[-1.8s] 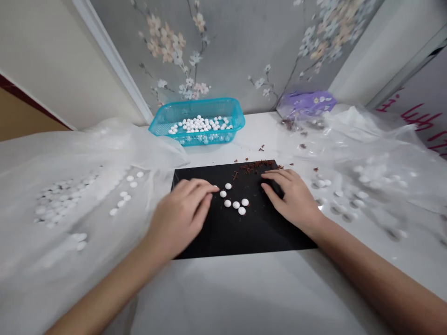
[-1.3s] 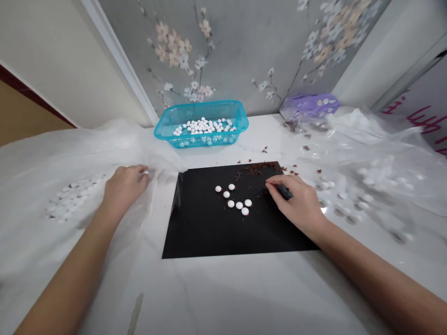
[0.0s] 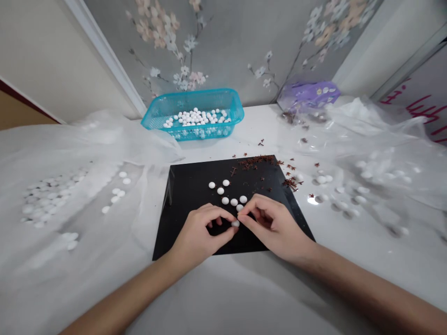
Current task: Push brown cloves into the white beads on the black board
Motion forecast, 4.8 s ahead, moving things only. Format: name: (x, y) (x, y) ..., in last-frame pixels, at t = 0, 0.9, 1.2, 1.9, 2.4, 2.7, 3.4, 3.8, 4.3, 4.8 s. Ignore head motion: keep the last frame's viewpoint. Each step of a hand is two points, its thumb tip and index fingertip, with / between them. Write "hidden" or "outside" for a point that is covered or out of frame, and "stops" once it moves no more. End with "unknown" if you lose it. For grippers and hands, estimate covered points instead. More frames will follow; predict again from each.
white bead: (126, 181) (126, 181) (126, 181) (126, 181) (126, 181) (126, 181) (189, 206) (233, 223) (236, 224) (233, 221)
left hand: (233, 227)/(235, 225) (234, 226)/(229, 218) (234, 226)/(229, 221) (232, 226)/(220, 225) (230, 220)/(227, 217) (221, 216)/(224, 212) (124, 180)/(122, 176) (239, 229)/(240, 226) (238, 230)/(237, 225) (234, 223)/(233, 221)
right hand: (243, 216)/(244, 222) (241, 217)/(239, 221) (242, 219)/(239, 224) (243, 230)/(239, 235) (264, 186)/(260, 188) (269, 181)/(266, 184) (270, 177)/(266, 175) (267, 185)/(265, 182) (251, 211)/(246, 213) (247, 213)/(242, 215)

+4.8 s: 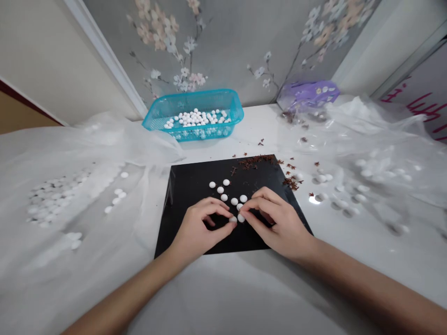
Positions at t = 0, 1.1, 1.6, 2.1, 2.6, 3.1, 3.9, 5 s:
white bead: (233, 220) (232, 220) (232, 221) (232, 220) (231, 220) (229, 210) (227, 204) (227, 204)
white bead: (124, 175) (124, 175) (124, 175) (124, 175) (124, 175) (124, 175) (124, 175) (213, 196)
left hand: (234, 222)/(233, 220) (231, 222)/(228, 225) (233, 223)/(228, 226) (233, 222)/(229, 224) (233, 222)/(229, 225) (227, 216)/(229, 212) (162, 184)/(163, 185) (212, 201)/(213, 195)
right hand: (247, 212)/(242, 214) (244, 225)/(237, 226) (242, 222)/(241, 229) (243, 227)/(235, 225) (239, 232)/(235, 228) (274, 182)/(276, 171) (280, 183)/(270, 184) (269, 186)/(261, 189)

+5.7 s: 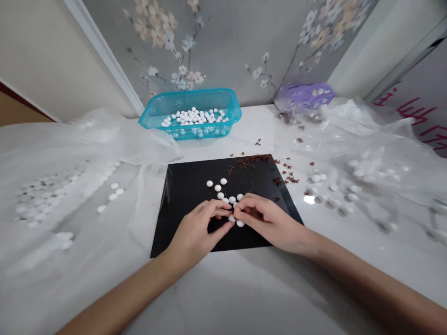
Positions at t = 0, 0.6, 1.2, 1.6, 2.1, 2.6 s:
white bead: (232, 218) (232, 218) (232, 219) (232, 217) (236, 216) (242, 226)
left hand: (230, 222)/(230, 211) (232, 223)/(228, 213) (233, 223)/(227, 217) (231, 224)/(227, 221) (239, 225)/(230, 216) (243, 234)/(236, 218)
right hand: (236, 213)/(238, 222) (237, 217)/(236, 219) (236, 218)/(239, 220) (235, 217)/(239, 220) (236, 218)/(246, 218) outside

